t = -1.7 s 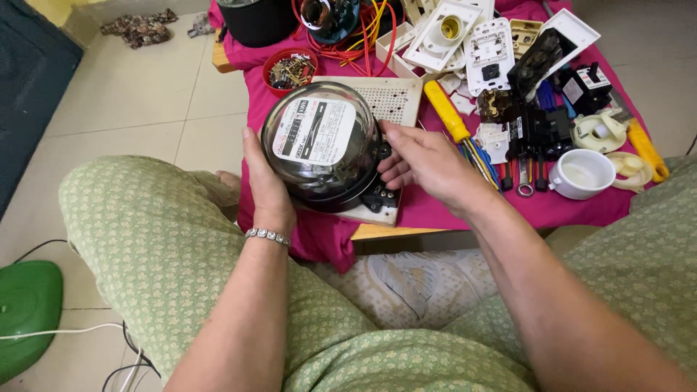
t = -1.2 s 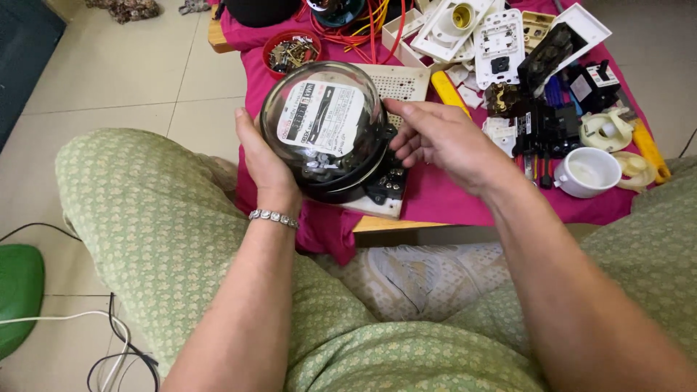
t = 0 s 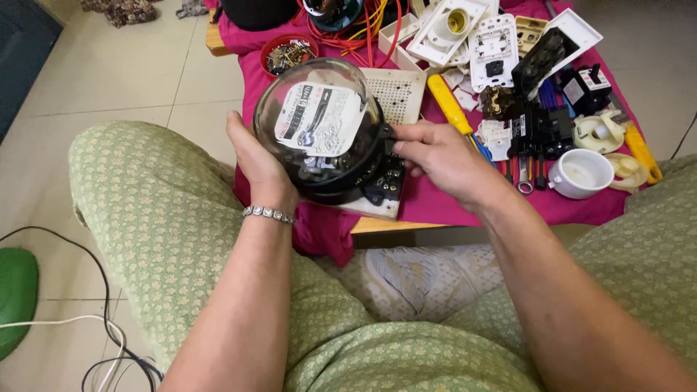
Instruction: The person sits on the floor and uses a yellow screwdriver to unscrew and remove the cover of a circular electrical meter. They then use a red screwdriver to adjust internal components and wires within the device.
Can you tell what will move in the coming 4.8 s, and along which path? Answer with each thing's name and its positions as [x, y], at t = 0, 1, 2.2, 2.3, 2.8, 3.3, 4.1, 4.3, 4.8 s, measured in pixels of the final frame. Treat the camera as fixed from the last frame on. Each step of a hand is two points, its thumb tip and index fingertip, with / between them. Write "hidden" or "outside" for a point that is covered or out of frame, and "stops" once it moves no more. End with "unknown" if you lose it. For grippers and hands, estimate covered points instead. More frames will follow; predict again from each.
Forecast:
round glass meter cover with white label: [319, 122] [316, 121] [319, 125] [319, 125] [320, 125] [322, 129] [329, 125] [333, 126] [337, 121]
left hand: [230, 105]/[266, 99] [227, 103]/[267, 98] [239, 111]/[275, 97] [239, 111]/[274, 96] [238, 113]/[259, 96] [260, 119]/[270, 116] [270, 126]/[268, 128] [271, 131]/[271, 124] [279, 128]/[281, 121]
right hand: [401, 152]/[386, 135] [393, 118]/[382, 128] [400, 144]/[394, 124] [402, 146]/[395, 124] [391, 135]/[389, 124] [392, 142]/[390, 132] [394, 126]/[403, 121] [450, 131]/[457, 124] [452, 152]/[458, 144]

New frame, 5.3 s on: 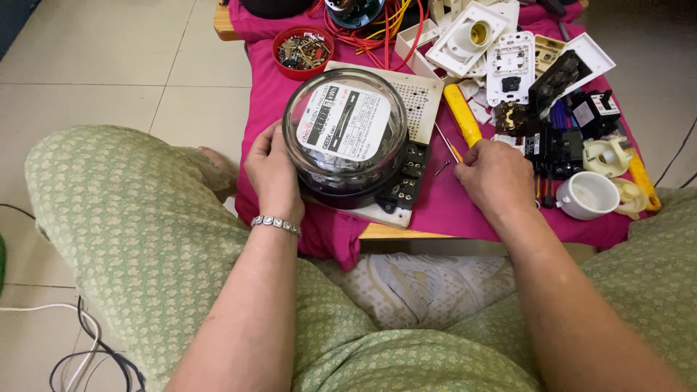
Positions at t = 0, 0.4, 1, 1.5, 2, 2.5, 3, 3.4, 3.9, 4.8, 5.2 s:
round glass meter cover with white label: [345, 126] [346, 126] [336, 125] [336, 127] [337, 125] [338, 126] [337, 126] [336, 126] [344, 128] [355, 132] [353, 141]
red-handled screwdriver: [444, 139] [444, 139] [444, 139] [444, 139] [444, 139] [452, 141] [463, 134] [475, 124] [496, 117] [413, 27] [316, 18]
left hand: [283, 127]/[286, 122] [275, 124]/[291, 124] [257, 117]/[283, 123] [253, 114]/[281, 121] [257, 114]/[276, 121] [253, 116]/[280, 122] [254, 117]/[281, 121] [242, 134]/[285, 131] [247, 131]/[290, 128] [277, 134]/[281, 131] [291, 137]/[291, 126]
right hand: [461, 168]/[469, 168] [457, 169]/[463, 172] [458, 163]/[467, 171] [455, 166]/[463, 172] [455, 169]/[466, 174] [463, 168]/[476, 175] [481, 154]/[477, 152] [500, 137]/[501, 137] [547, 134]/[535, 149] [397, 43]/[404, 41] [290, 79]/[296, 63]

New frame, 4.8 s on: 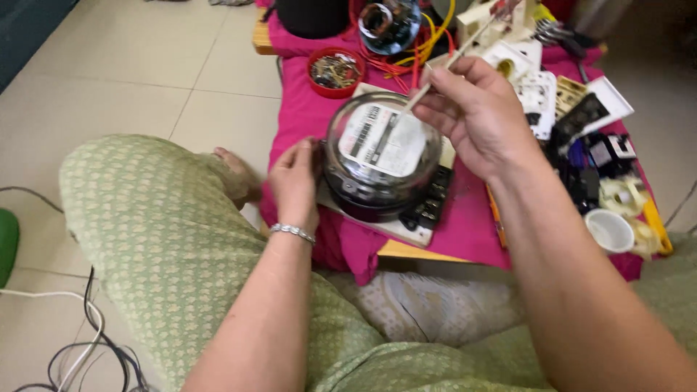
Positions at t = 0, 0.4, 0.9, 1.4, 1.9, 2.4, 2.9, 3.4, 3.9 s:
round glass meter cover with white label: [382, 147] [380, 156] [377, 157] [380, 161] [381, 164] [382, 157] [380, 161] [384, 155] [382, 154]
red-handled screwdriver: [455, 58] [361, 39] [355, 37] [341, 40] [327, 52] [341, 22] [306, 22] [318, 38] [308, 39]
left hand: [308, 142]/[310, 139] [320, 147]/[321, 136] [320, 148]/[325, 133] [321, 145]/[325, 132] [326, 143]/[329, 134] [324, 141]/[326, 134] [325, 143]/[325, 132] [326, 140]/[326, 133] [326, 136]/[323, 129]
right hand: [440, 71]/[445, 70] [331, 93]/[338, 79] [332, 100]/[335, 87] [327, 101]/[327, 90] [323, 110]/[323, 96] outside outside [301, 42]/[294, 26] [290, 43]/[302, 29]

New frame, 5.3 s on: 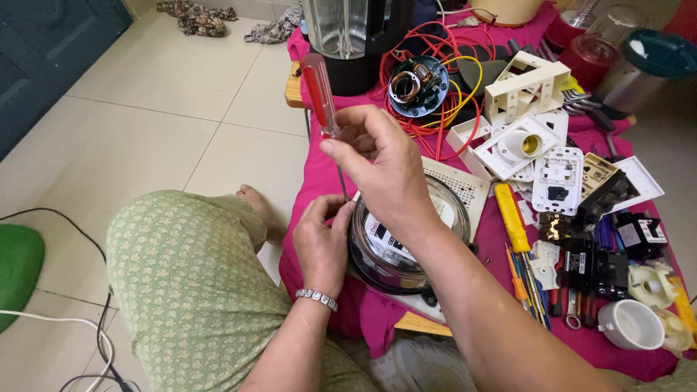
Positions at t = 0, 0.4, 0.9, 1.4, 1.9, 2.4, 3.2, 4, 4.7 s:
red-handled screwdriver: [330, 135] [352, 139] [373, 109] [523, 182] [498, 232] [500, 228] [503, 232] [501, 225] [502, 223]
left hand: [350, 207]/[345, 204] [351, 210]/[346, 205] [350, 212]/[343, 196] [343, 215]/[343, 208] stops
right hand: [329, 147]/[333, 127] [326, 146]/[329, 136] [357, 111]/[372, 79] [513, 199]/[516, 189] [499, 252]/[500, 222] [495, 252]/[504, 225] [502, 258]/[500, 240] [496, 249]/[506, 238] [497, 251]/[500, 237]

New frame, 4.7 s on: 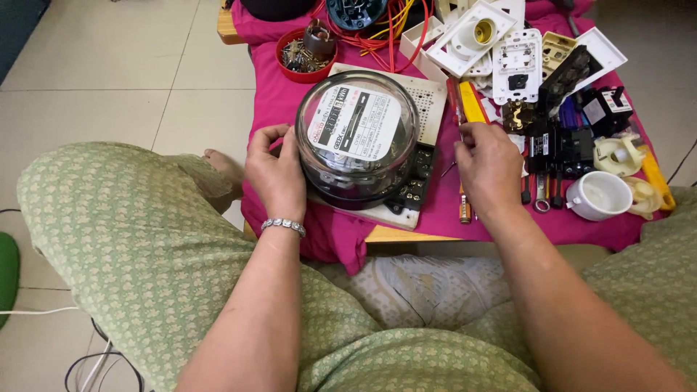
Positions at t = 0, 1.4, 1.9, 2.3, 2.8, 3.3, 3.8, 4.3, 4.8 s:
round glass meter cover with white label: [357, 128] [355, 126] [356, 127] [352, 122] [344, 122] [344, 123] [345, 122] stops
left hand: [293, 132]/[288, 129] [249, 116]/[292, 116] [252, 118]/[289, 111] [270, 118]/[292, 110] stops
right hand: [458, 147]/[460, 132] [357, 183]/[412, 85] [360, 184]/[413, 85] [435, 139]/[429, 133] [423, 161]/[418, 154] [422, 167]/[418, 160] [443, 147]/[440, 141] [439, 163]/[438, 148] [457, 170]/[451, 160]

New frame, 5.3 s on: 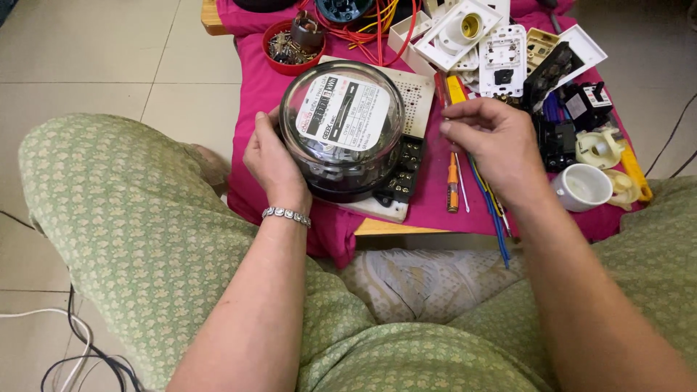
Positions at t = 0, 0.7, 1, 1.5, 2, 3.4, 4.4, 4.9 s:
long metal screw: [446, 120] [401, 146] stops
right hand: [445, 129]/[448, 113] [412, 153]/[406, 146] [408, 155]/[404, 147] [409, 155]/[408, 149] [411, 157]/[411, 150] [410, 166]/[411, 148] [412, 161]/[408, 147] [408, 161]/[408, 149]

